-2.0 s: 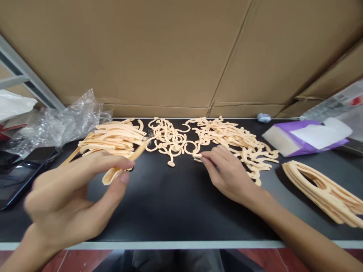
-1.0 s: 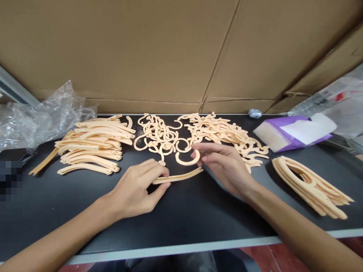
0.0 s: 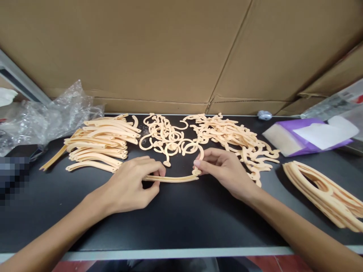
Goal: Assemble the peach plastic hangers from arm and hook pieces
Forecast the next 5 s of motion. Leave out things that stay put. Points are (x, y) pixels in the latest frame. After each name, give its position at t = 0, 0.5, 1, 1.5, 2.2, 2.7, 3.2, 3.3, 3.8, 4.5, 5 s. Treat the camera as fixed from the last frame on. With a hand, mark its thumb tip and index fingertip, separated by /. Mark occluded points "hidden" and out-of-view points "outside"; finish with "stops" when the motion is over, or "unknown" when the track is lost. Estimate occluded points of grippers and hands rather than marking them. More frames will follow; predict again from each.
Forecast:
peach plastic hanger arm: (170, 179) (190, 180) (184, 177) (184, 177) (185, 177) (185, 178) (185, 178) (184, 178) (183, 179) (183, 183) (182, 184)
peach plastic hanger hook: (197, 153) (201, 148) (201, 150) (196, 155) (194, 155) (193, 155) (192, 156) (192, 156) (191, 156) (192, 157) (189, 158)
left hand: (154, 181)/(159, 181) (183, 180)/(182, 183) (167, 177)/(177, 180) (174, 177)/(178, 179) (171, 175)/(173, 181) (174, 175)/(175, 179) (176, 176)/(175, 180) (175, 176)/(174, 180) (180, 176)/(174, 179) (178, 178)/(174, 183) (173, 179)/(174, 183)
right hand: (192, 163)/(197, 164) (194, 160)/(198, 161) (194, 162)/(199, 162) (188, 169)/(195, 167) (190, 170)/(196, 169) (188, 169)/(194, 169) (189, 169)/(195, 171) (189, 168)/(195, 171) (189, 169)/(196, 171) (189, 169)/(194, 173) (187, 172)/(193, 175)

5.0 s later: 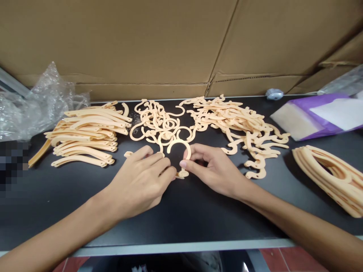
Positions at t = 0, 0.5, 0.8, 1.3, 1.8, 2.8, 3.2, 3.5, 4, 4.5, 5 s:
peach plastic hanger arm: (176, 177) (177, 176) (176, 176) (177, 177) (177, 176) (174, 164) (156, 166) (157, 166) (156, 162) (170, 160) (137, 153)
peach plastic hanger hook: (183, 149) (184, 147) (185, 148) (182, 150) (181, 150) (201, 136) (206, 133) (203, 134) (205, 131) (205, 133) (162, 135)
peach plastic hanger arm: (79, 159) (79, 159) (79, 159) (79, 159) (79, 159) (79, 159) (79, 159) (83, 162) (123, 186) (181, 176) (177, 176)
left hand: (166, 172)/(168, 176) (168, 172)/(168, 177) (170, 173)/(169, 177) (170, 172)/(169, 177) (171, 173)/(167, 178) (169, 167)/(170, 167) (124, 156)/(127, 153) (77, 172)/(84, 162) (118, 204)/(132, 190) (178, 165)/(176, 157) (153, 149)/(157, 145)
right hand: (181, 164)/(188, 167) (176, 165)/(190, 168) (179, 167)/(191, 168) (181, 166)/(189, 169) (181, 165)/(188, 170) (188, 154)/(198, 159) (193, 149)/(199, 151) (190, 150)/(198, 150) (192, 148)/(201, 147) (191, 151)/(200, 151) (178, 180)/(176, 174)

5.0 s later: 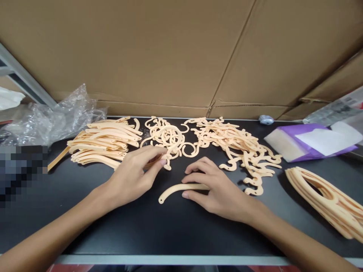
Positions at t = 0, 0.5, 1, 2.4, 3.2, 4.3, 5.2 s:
peach plastic hanger arm: (151, 162) (148, 169) (150, 163) (131, 167) (150, 157) (157, 159) (157, 161)
peach plastic hanger hook: (173, 148) (176, 143) (171, 150) (183, 157) (172, 179) (169, 178) (174, 176)
peach plastic hanger arm: (184, 187) (192, 166) (193, 170) (220, 167) (217, 169) stops
left hand: (166, 160)/(168, 157) (169, 164)/(171, 161) (170, 167)/(171, 164) (167, 172)/(182, 165) (162, 174)/(178, 172) (165, 178)/(180, 178) (170, 183)/(183, 184)
right hand: (185, 191)/(183, 185) (198, 167)/(193, 172) (197, 170)/(193, 176) (200, 165)/(194, 163) (200, 169)/(192, 166) (199, 170)/(192, 170) (200, 173)/(194, 176)

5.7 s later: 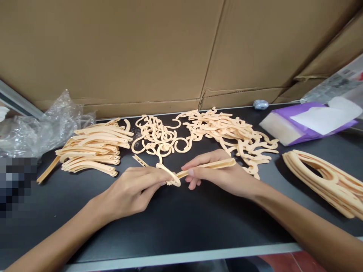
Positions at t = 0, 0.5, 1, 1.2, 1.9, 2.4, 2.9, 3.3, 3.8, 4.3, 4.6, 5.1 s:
peach plastic hanger arm: (142, 163) (142, 170) (142, 178) (137, 164) (148, 243) (141, 179) (149, 192) (154, 191) (139, 199) (122, 207) (115, 177) (108, 186)
peach plastic hanger hook: (169, 173) (163, 176) (146, 151) (143, 134) (165, 175) (155, 153) (163, 160) (161, 162) (160, 161) (155, 160) (112, 184) (119, 173)
peach plastic hanger arm: (204, 166) (203, 167) (197, 161) (182, 160) (201, 202) (185, 178) (189, 186) (189, 188) (192, 187) (202, 187) (181, 176) (183, 183)
peach notched hanger end piece: hidden hidden hidden hidden (222, 155) (222, 155) (222, 155) (220, 154) (204, 157) (210, 153) (200, 168) (193, 181)
left hand: (161, 184)/(175, 184) (162, 182)/(169, 179) (160, 169)/(163, 169) (154, 162)/(157, 163) (175, 209)/(171, 209) (157, 170)/(152, 167) (159, 184)/(166, 184) (162, 187)/(168, 185) (178, 191)/(183, 186) (195, 186)/(195, 187) (176, 177)/(177, 180) (174, 184)/(178, 186)
right hand: (186, 173)/(181, 174) (185, 170)/(183, 176) (187, 158)/(182, 165) (201, 140)/(200, 143) (202, 209)/(213, 216) (198, 155)/(195, 156) (230, 135)/(224, 138) (222, 158)/(213, 156) (205, 155)/(205, 160) (208, 153)/(205, 154) (199, 167)/(196, 171) (193, 179)/(193, 187)

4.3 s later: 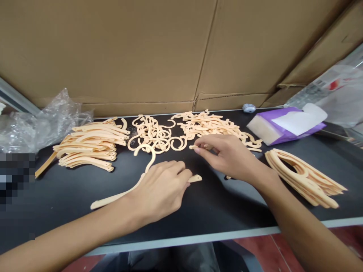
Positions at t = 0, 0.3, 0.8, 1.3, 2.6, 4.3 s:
peach plastic hanger arm: (117, 197) (111, 170) (105, 179) (106, 181) (106, 173) (176, 161)
peach plastic hanger hook: (150, 156) (108, 176) (115, 167) (116, 173) (121, 158) (152, 126)
peach plastic hanger arm: (192, 180) (174, 171) (175, 177) (177, 177) (175, 166) (137, 164)
peach notched hanger end piece: (197, 148) (189, 161) (183, 173) (184, 175) (192, 161) hidden
left hand: (185, 179)/(186, 181) (168, 171)/(170, 174) (166, 178)/(171, 180) (167, 180)/(173, 182) (169, 174)/(176, 168) unknown
right hand: (197, 149)/(195, 151) (190, 161)/(187, 166) (184, 173)/(184, 180) (184, 174)/(185, 182) (193, 162)/(194, 169) (178, 166)/(176, 169)

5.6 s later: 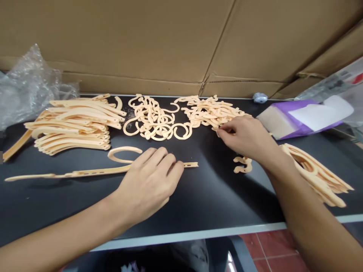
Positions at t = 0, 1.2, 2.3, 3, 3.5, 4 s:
peach plastic hanger arm: (183, 165) (175, 159) stops
peach plastic hanger hook: (124, 151) (105, 158) (105, 141) (108, 150) (112, 143) (115, 142)
peach plastic hanger arm: (101, 172) (97, 167) (94, 167) (93, 165) (91, 162) (93, 161)
peach notched hanger end piece: (37, 177) (52, 171) (43, 170) (31, 167) (23, 165) (25, 161)
peach notched hanger end piece: (220, 132) (219, 128) hidden hidden (187, 158) (188, 160)
left hand: (164, 171)/(176, 168) (172, 162)/(168, 164) (172, 159)/(166, 163) (166, 159)/(167, 163) stops
right hand: (215, 131)/(220, 140) (235, 124)/(235, 133) unknown

